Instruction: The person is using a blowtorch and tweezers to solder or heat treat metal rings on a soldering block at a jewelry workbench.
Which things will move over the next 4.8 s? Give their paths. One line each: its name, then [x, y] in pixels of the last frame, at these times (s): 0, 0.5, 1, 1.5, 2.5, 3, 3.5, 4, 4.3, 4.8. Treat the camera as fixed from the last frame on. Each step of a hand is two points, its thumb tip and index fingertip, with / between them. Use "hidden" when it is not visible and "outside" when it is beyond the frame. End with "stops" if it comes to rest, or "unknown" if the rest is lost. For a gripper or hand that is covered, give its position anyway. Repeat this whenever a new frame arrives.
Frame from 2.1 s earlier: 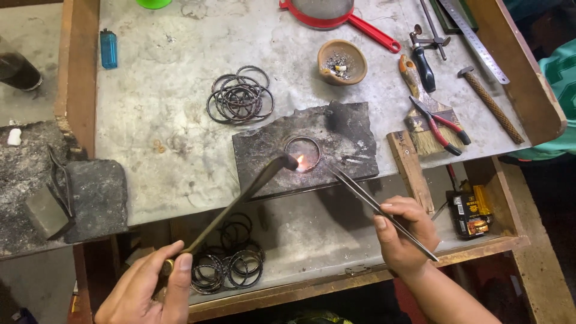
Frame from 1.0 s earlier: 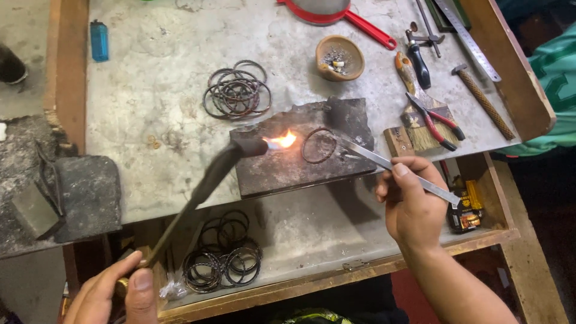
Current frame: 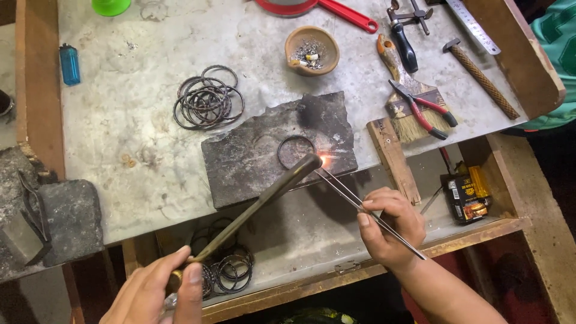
brass blowtorch: [243, 219] [226, 191] [208, 199] [231, 219] [202, 225] [217, 227] [207, 219] [201, 210] [204, 194] [232, 191]
left hand: [192, 265]/[187, 248] [183, 233]/[176, 227] [165, 252]/[160, 240] [183, 268]/[181, 253] [161, 288]/[155, 266] [172, 280]/[170, 263] [163, 278]/[161, 258] [158, 259]/[158, 249] [163, 236]/[161, 232] [194, 223]/[188, 218]
right hand: [363, 214]/[367, 208] [365, 214]/[369, 207] [366, 212]/[370, 206] [373, 212]/[377, 208] [381, 211]/[384, 207] stops

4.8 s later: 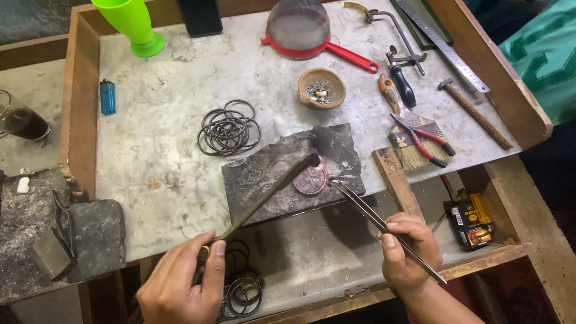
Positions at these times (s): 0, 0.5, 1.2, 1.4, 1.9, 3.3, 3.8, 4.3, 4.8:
brass blowtorch: [252, 211] [255, 239] [267, 222] [258, 206] [235, 229] [29, 259] [52, 281] [157, 249] [208, 221]
long metal tweezers: [389, 232] [394, 233] [395, 233] [395, 232] [393, 233] [316, 247] [268, 259] [370, 223] [354, 211]
dark metal ring: hidden hidden hidden hidden hidden hidden [220, 262] [283, 195] [292, 181]
left hand: [218, 240]/[212, 236] [207, 278]/[204, 265] [226, 253]/[220, 246] [219, 241]/[212, 238] [193, 276]/[190, 260] outside/[37, 323] outside [119, 321]/[121, 297] [169, 273]/[161, 263]
right hand: [390, 234]/[391, 229] [394, 234]/[395, 230] [395, 234]/[395, 229] [394, 234]/[395, 229] [391, 232]/[393, 227] [298, 250]/[298, 237] [259, 265]/[257, 256] [348, 219]/[349, 209] [338, 207]/[340, 198]

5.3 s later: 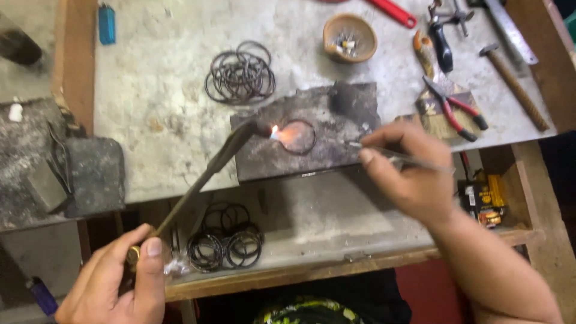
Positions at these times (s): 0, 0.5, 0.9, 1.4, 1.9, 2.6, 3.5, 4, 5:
brass blowtorch: [196, 189] [172, 194] [231, 195] [233, 183] [266, 179] [260, 178] [241, 159] [219, 180] [226, 171]
long metal tweezers: [396, 157] [354, 169] [416, 160] [379, 202] [380, 203] [387, 202] [383, 200] [385, 200] [388, 202]
left hand: [152, 239]/[148, 229] [128, 251]/[124, 239] [179, 236]/[174, 228] [187, 235]/[179, 224] [220, 212]/[212, 205] [207, 215]/[203, 208] [194, 197]/[187, 192] [173, 221]/[168, 213] [182, 210]/[175, 204]
right hand: [364, 151]/[363, 148] [340, 169]/[341, 163] [395, 160]/[395, 152] [375, 204]/[375, 197] [377, 205]/[378, 200] [384, 205]/[383, 200] [382, 202]/[381, 196] [383, 202]/[383, 196] [387, 203]/[388, 197]

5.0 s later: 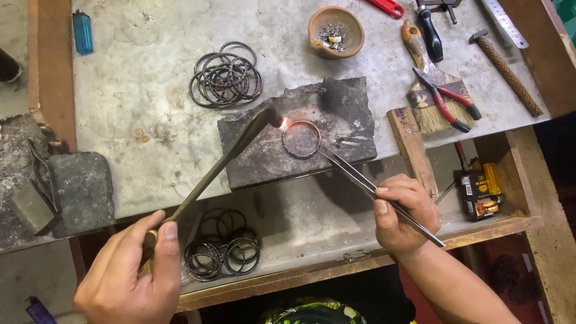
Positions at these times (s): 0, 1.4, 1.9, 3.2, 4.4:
brass blowtorch: [212, 176] [210, 200] [203, 200] [244, 170] [250, 194]
long metal tweezers: [383, 198] [387, 198] [390, 199] [398, 196] [399, 195]
left hand: [168, 220]/[161, 215] [163, 258]/[157, 241] [156, 253]/[154, 238] [193, 212]/[188, 204] [194, 238]/[190, 230]
right hand: [382, 200]/[382, 193] [386, 199]/[386, 192] [388, 199]/[388, 192] [399, 199]/[399, 193] [401, 197]/[402, 192]

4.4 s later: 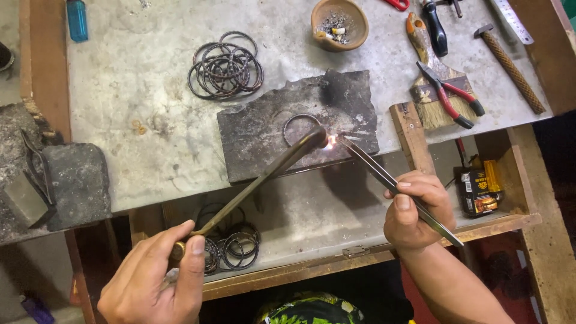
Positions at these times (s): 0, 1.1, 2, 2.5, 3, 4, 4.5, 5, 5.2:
brass blowtorch: [250, 189] [226, 197] [210, 200] [237, 185] [140, 188] [213, 182] [229, 176] [263, 168] [241, 167]
long metal tweezers: [401, 192] [376, 186] [376, 189] [378, 188] [349, 181] [393, 170] [395, 160] [396, 186] [391, 186]
dark metal ring: [301, 132] [301, 132] [296, 136] [286, 141] [289, 139] [319, 126] stops
left hand: [194, 234]/[189, 225] [178, 245]/[174, 234] [163, 245]/[158, 237] [188, 226]/[180, 215] [97, 254]/[102, 245] [172, 231]/[164, 222] [189, 221]/[180, 213] [215, 210]/[208, 200] [197, 213]/[191, 204]
right hand: [403, 194]/[404, 188] [372, 190]/[376, 180] [372, 191]/[376, 181] [374, 194]/[381, 184] [341, 182]/[341, 173] [389, 171]/[389, 161] [396, 165]/[395, 154] [394, 184]/[392, 180] [389, 186]/[389, 181]

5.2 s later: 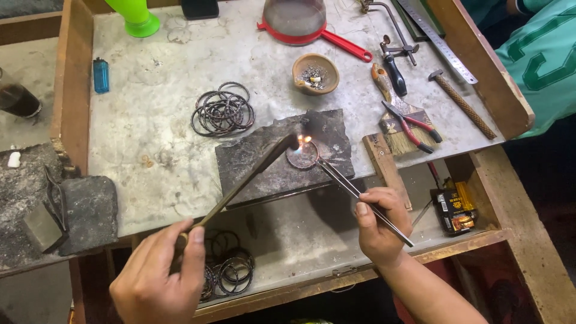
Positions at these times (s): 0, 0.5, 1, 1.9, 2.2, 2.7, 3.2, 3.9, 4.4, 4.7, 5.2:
brass blowtorch: [236, 189] [257, 179] [256, 175] [250, 200] [240, 172] [223, 205] [223, 212] [229, 207] [223, 183] [238, 174] [252, 195]
long metal tweezers: [366, 203] [358, 193] [359, 207] [367, 206] [365, 208] [365, 208] [365, 208] [370, 199] [371, 200] [374, 198] [384, 196]
left hand: [198, 229]/[193, 222] [216, 215]/[210, 210] [220, 213]/[213, 204] [207, 236]/[202, 230] [202, 210]/[197, 204] [179, 246]/[176, 242] [181, 250]/[177, 244] [187, 245]/[183, 240] [183, 221]/[180, 217] [200, 208]/[196, 204] [208, 228]/[203, 223]
right hand: [365, 204]/[365, 199] [353, 199]/[354, 190] [355, 208]/[356, 205] [367, 207]/[368, 204] [364, 209]/[366, 205] [366, 208]/[367, 205] [364, 207]/[365, 204] [369, 202]/[373, 197] [371, 202]/[375, 198] [375, 202]/[379, 197] [387, 198]/[392, 197]

